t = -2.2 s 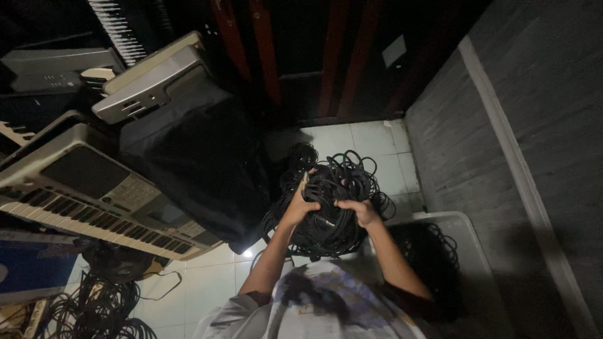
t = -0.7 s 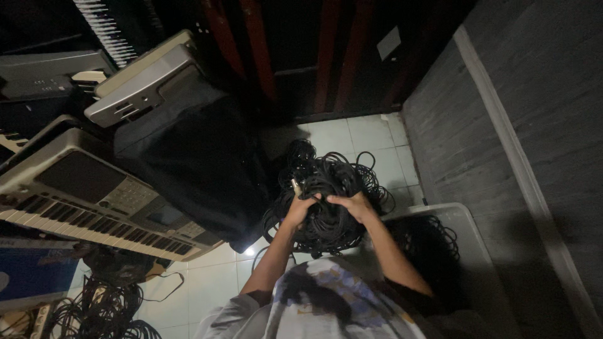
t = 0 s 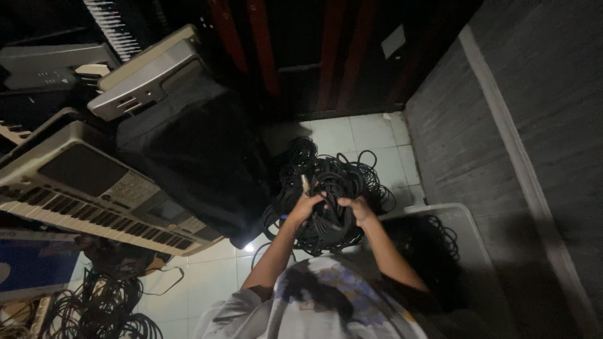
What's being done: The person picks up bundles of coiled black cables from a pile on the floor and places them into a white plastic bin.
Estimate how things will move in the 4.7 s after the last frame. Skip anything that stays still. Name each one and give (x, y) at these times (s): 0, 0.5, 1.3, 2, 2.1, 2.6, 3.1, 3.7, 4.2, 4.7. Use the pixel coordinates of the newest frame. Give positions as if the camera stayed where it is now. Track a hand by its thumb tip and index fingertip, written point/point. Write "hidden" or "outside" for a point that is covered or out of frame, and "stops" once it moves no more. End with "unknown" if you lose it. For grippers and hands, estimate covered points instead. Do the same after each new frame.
coiled black cable bundle: (332, 203) (330, 200) (330, 201) (333, 199) (333, 199) (326, 198) (329, 204) (327, 199) (319, 195) (348, 196)
left hand: (324, 192)/(321, 181) (324, 188)/(323, 185) (326, 194)/(313, 175) (329, 200)/(330, 188) (326, 195)/(327, 190) (311, 188)/(311, 186) (325, 200)/(322, 202) (324, 205)/(325, 199) (307, 184)/(315, 173) (311, 207)/(305, 220)
right hand: (341, 202)/(332, 194) (330, 205)/(332, 184) (339, 207)/(334, 188) (336, 196)/(339, 180) (334, 195)/(340, 176) (343, 199)/(344, 181) (333, 198)/(335, 185) (322, 194)/(324, 183) (335, 192)/(326, 183) (363, 188)/(375, 179)

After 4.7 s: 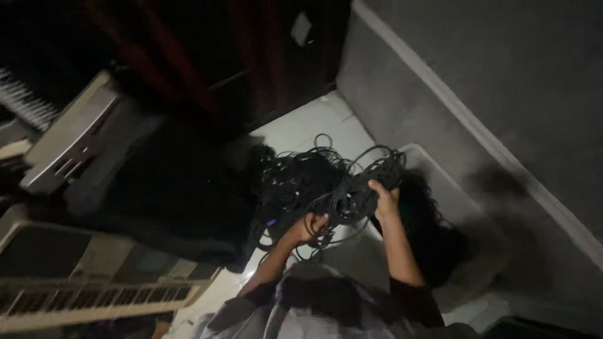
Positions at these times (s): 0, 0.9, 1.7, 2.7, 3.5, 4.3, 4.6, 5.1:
coiled black cable bundle: (358, 195) (387, 246) (386, 247) (395, 235) (419, 253) (401, 268) (405, 271) (412, 261)
left hand: (327, 216)/(323, 229) (392, 246)/(379, 228) (421, 231)/(420, 211) (375, 185)/(409, 203) (441, 256)/(445, 252) (429, 246)/(432, 243) (425, 251)/(428, 246) (421, 247)/(423, 238)
right hand: (371, 183)/(379, 171) (397, 228)/(397, 219) (389, 243)/(403, 221) (426, 226)/(429, 226) (441, 251)/(465, 252) (437, 264)/(445, 260) (444, 264)/(456, 264) (438, 254)/(446, 258)

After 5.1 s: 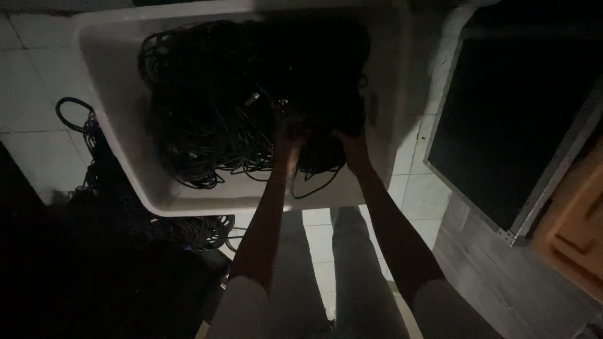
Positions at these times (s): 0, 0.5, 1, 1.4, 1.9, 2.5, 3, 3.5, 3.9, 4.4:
coiled black cable bundle: (321, 137) (323, 128) (325, 134) (321, 133) (306, 149) (306, 149) hidden hidden hidden hidden
left hand: (308, 133)/(300, 118) (327, 144)/(305, 113) (328, 162)/(302, 119) (320, 155)/(295, 121) (314, 164)/(296, 137) (287, 243)/(270, 178) unknown
right hand: (331, 132)/(344, 115) (322, 128)/(348, 107) (325, 140)/(337, 133) (325, 141)/(331, 136) (332, 163)/(337, 148) (318, 221)/(334, 148) unknown

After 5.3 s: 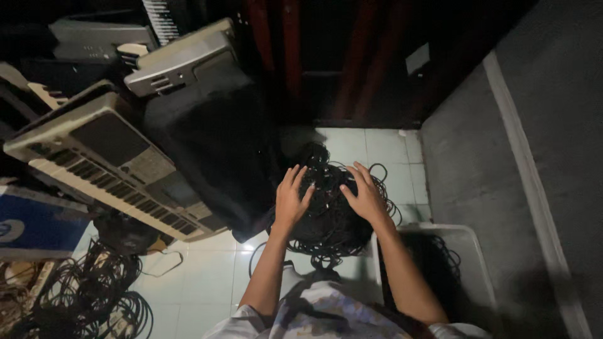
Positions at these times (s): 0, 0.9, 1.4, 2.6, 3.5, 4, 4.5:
coiled black cable bundle: hidden (324, 193) (324, 193) (322, 209) (319, 208) (308, 231) (311, 236)
left hand: (313, 187)/(304, 167) (313, 191)/(308, 175) (321, 206)/(314, 191) (323, 227)/(319, 220) (318, 220)/(316, 216) (312, 224)/(311, 223) (311, 234)/(310, 231)
right hand: (343, 187)/(349, 166) (330, 186)/(334, 175) (331, 206)/(338, 187) (325, 224)/(326, 217) (331, 214)/(330, 202) (316, 228)/(317, 230) (319, 222)/(325, 227)

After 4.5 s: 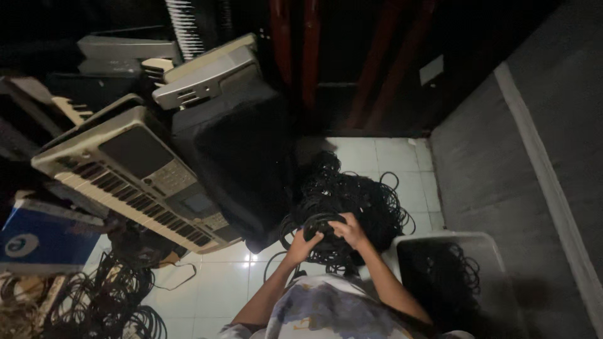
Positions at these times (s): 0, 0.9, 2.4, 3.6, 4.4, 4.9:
coiled black cable bundle: (325, 235) (331, 245) (335, 229) (338, 229) (329, 226) (329, 219)
left hand: (322, 234)/(321, 231) (338, 234)/(330, 227) (328, 250)/(327, 240) (327, 251)/(326, 235) (318, 203)/(328, 206) (318, 202)/(336, 202)
right hand: (331, 222)/(336, 228) (338, 247)/(335, 227) (354, 208)/(356, 218) (370, 205)/(366, 218) (348, 228)/(346, 216) (332, 235)/(334, 218)

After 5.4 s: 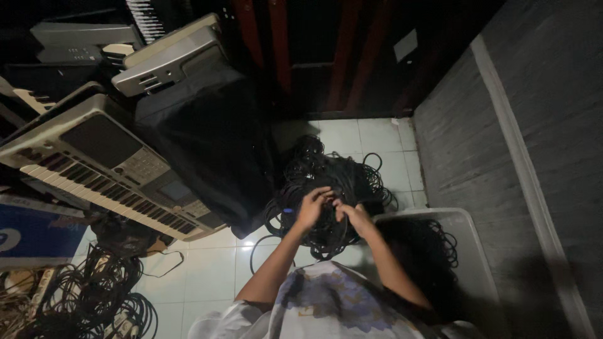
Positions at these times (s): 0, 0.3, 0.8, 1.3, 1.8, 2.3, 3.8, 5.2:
coiled black cable bundle: (326, 212) (328, 210) (324, 208) (324, 207) (325, 205) (330, 200) (332, 204) (336, 195)
left hand: (324, 195)/(329, 189) (312, 195)/(313, 192) (314, 193)/(314, 190) (314, 192)/(315, 190) (319, 201)/(309, 187) (320, 201)/(321, 195) (311, 184)/(320, 194) (340, 179)/(330, 171)
right hand: (340, 206)/(336, 208) (336, 213)/(332, 213) (332, 215)/(328, 213) (332, 215)/(327, 213) (338, 213)/(334, 212) (356, 212)/(350, 215) (338, 203)/(344, 195) (336, 209)/(339, 191)

